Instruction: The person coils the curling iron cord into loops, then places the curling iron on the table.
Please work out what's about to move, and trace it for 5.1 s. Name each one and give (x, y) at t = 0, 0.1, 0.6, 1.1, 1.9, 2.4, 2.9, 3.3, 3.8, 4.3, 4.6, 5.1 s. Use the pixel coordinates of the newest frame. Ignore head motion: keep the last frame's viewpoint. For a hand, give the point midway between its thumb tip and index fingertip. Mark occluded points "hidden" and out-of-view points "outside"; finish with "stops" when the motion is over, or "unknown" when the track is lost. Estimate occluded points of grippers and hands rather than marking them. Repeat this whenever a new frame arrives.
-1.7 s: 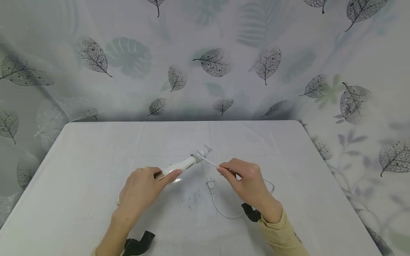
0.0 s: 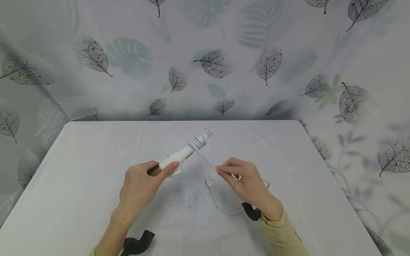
white curling iron with cord: (172, 161) (173, 161) (176, 163) (181, 168) (188, 184) (192, 192) (194, 198) (195, 198) (196, 200) (194, 200) (193, 197) (189, 187)
left hand: (172, 171) (172, 171) (171, 176) (175, 180) (182, 195) (182, 203) (186, 208) (185, 208) (184, 209) (182, 208) (183, 205) (185, 197)
right hand: (219, 173) (221, 171) (221, 172) (221, 172) (227, 169) (223, 173) (221, 174) (220, 174) (225, 170) (229, 171) (224, 174) (220, 178)

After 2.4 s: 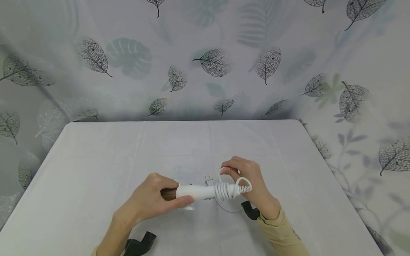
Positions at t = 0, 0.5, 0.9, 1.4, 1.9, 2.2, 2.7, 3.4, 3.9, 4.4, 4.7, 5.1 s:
white curling iron with cord: (192, 192) (194, 197) (195, 198) (195, 199) (194, 199) (193, 196) (188, 186) (179, 173) (175, 166) (177, 164) (181, 167) (185, 171)
left hand: (181, 202) (186, 207) (185, 208) (184, 209) (181, 207) (183, 205) (184, 196) (177, 183) (172, 178) (171, 178) (175, 181) (181, 183)
right hand: (222, 172) (220, 173) (220, 173) (225, 170) (228, 171) (224, 173) (220, 177) (214, 178) (218, 171) stops

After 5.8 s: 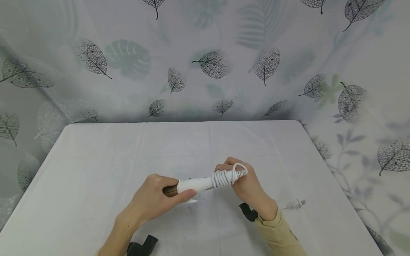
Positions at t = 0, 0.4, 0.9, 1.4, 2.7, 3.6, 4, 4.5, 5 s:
white curling iron with cord: (192, 186) (190, 186) (188, 189) (188, 193) (182, 179) (176, 166) (180, 169) (180, 169) (184, 177)
left hand: (189, 198) (186, 198) (182, 201) (177, 205) (181, 191) (174, 180) (176, 184) (172, 184) (177, 191)
right hand: (220, 173) (222, 166) (225, 166) (225, 174) (209, 182) (211, 177) (215, 173) (218, 173) (221, 173)

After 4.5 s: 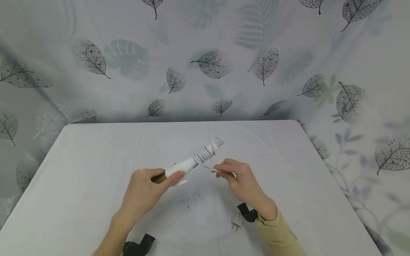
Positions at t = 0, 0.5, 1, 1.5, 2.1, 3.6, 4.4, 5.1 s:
white curling iron with cord: (179, 169) (183, 177) (191, 190) (190, 196) (191, 201) (180, 179) (174, 167) (182, 173)
left hand: (171, 184) (176, 191) (186, 202) (178, 206) (183, 211) (177, 190) (172, 179) (180, 186)
right hand: (217, 172) (220, 173) (217, 174) (222, 179) (220, 184) (204, 184) (209, 181) (219, 173)

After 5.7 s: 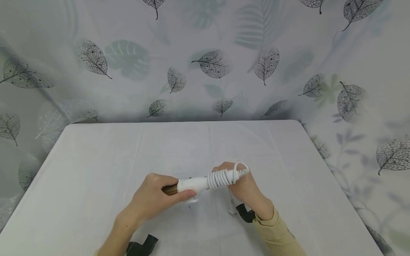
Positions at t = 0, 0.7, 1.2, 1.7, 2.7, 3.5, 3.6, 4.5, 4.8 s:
white curling iron with cord: (192, 186) (193, 196) (193, 199) (193, 199) (193, 198) (189, 191) (186, 188) (176, 170) (176, 169)
left hand: (188, 196) (188, 208) (187, 210) (188, 210) (186, 209) (185, 202) (184, 199) (175, 182) (175, 181)
right hand: (218, 176) (219, 175) (220, 175) (222, 174) (225, 171) (218, 178) (216, 181) (209, 181) (209, 183)

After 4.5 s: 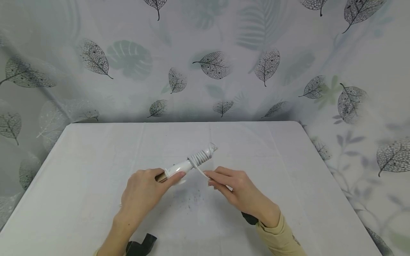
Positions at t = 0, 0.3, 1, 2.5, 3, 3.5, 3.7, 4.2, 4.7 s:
white curling iron with cord: (177, 170) (177, 169) (180, 171) (193, 209) (192, 208) (191, 202) (191, 198) stops
left hand: (175, 182) (175, 181) (177, 184) (185, 217) (184, 217) (184, 210) (186, 207) (184, 203) (185, 201)
right hand: (209, 182) (210, 183) (211, 185) (211, 188) (216, 194) (211, 197) (209, 196) (204, 197) (207, 183)

